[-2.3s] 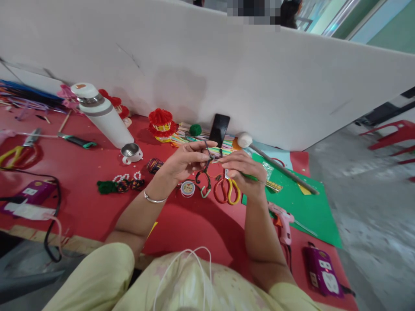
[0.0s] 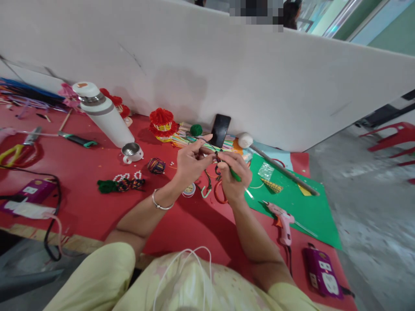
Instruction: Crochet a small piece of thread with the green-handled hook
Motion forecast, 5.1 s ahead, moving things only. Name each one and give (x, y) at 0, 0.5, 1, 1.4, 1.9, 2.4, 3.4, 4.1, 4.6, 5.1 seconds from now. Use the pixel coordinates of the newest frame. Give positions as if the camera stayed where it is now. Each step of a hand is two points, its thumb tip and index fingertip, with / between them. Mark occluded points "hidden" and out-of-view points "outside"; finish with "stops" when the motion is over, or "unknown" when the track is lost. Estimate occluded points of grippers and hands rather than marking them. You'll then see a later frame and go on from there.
green-handled crochet hook: (227, 165) (235, 170) (233, 166) (229, 162) (228, 165) (229, 180) (242, 175) (233, 168) (242, 171) (247, 169)
left hand: (219, 158)/(214, 138) (214, 155)/(216, 143) (216, 156)/(215, 141) (218, 157)/(213, 138) (220, 157)/(216, 138) (219, 157)/(218, 143) (211, 163)/(217, 152) (219, 159)/(216, 141) (216, 158)/(217, 146) (215, 164)/(220, 156)
right hand: (217, 164)/(218, 156) (221, 171)/(221, 161) (226, 168)/(222, 160) (229, 163)/(221, 159) (222, 165)/(222, 159) (214, 171)/(217, 162) (223, 179)/(224, 169) (218, 165)/(218, 157) (224, 173)/(224, 161) (233, 173)/(227, 167)

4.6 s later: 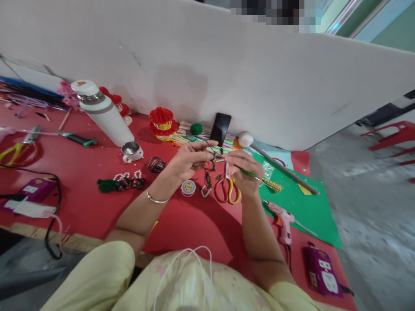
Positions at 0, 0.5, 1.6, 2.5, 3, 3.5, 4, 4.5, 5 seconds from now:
green-handled crochet hook: (243, 170) (247, 168) (239, 163) (242, 165) (242, 163) (244, 165) (243, 163) (248, 161) (250, 162)
multicolored crocheted yarn strip: (208, 175) (209, 175) (210, 176) (210, 174) (211, 175) (212, 176) (213, 176) (222, 174) (224, 175)
left hand: (216, 157)/(217, 145) (215, 164)/(220, 156) (220, 162)/(220, 150) (215, 161)/(217, 151) (217, 163)/(218, 150) (218, 162)/(218, 153) (217, 166)/(221, 153) (221, 165)/(221, 151) (223, 162)/(223, 150)
right hand: (224, 172)/(224, 160) (234, 172)/(227, 166) (239, 162)/(228, 158) (237, 160)/(228, 163) (239, 157)/(230, 159) (239, 160)/(229, 163) (238, 157)/(229, 160) (242, 153)/(232, 156) (242, 154)/(232, 159)

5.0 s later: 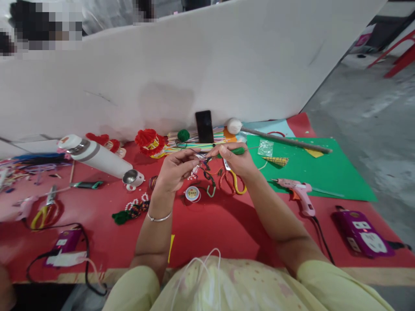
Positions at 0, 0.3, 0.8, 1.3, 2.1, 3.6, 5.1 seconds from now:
green-handled crochet hook: (228, 153) (228, 153) (228, 153) (228, 152) (227, 153) (228, 156) (219, 180)
multicolored crocheted yarn strip: (209, 175) (208, 175) (208, 175) (208, 175) (207, 175) (207, 175) (202, 181)
right hand: (217, 148)/(211, 156) (217, 150)/(211, 157) (216, 148)/(210, 155) (216, 149)/(211, 156) (216, 149)/(210, 156) (211, 154)/(207, 160) (198, 176)/(195, 167)

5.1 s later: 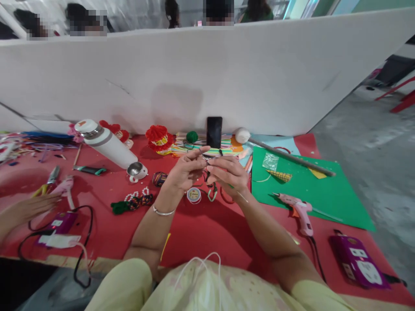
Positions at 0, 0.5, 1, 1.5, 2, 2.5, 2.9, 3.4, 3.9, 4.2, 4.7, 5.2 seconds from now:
green-handled crochet hook: (228, 185) (234, 177) (228, 173) (227, 185) (235, 173) (238, 168) (228, 172) (237, 171) (237, 173) (235, 172) (235, 173) (235, 178)
left hand: (208, 162)/(210, 149) (204, 163)/(202, 149) (213, 165)/(209, 150) (212, 160)/(209, 149) (207, 162)/(206, 152) (210, 168)/(211, 160) (213, 162)/(207, 146) (207, 162)/(208, 152) (206, 167)/(209, 156) (207, 164)/(205, 152) stops
right hand: (207, 178)/(207, 168) (212, 177)/(207, 172) (210, 170)/(207, 162) (208, 172)/(207, 165) (217, 176)/(211, 167) (225, 170)/(215, 171) (210, 171)/(208, 163) (219, 175)/(214, 164) (220, 180)/(213, 170) (218, 178)/(212, 169) (215, 178)/(211, 168) (214, 180)/(207, 171)

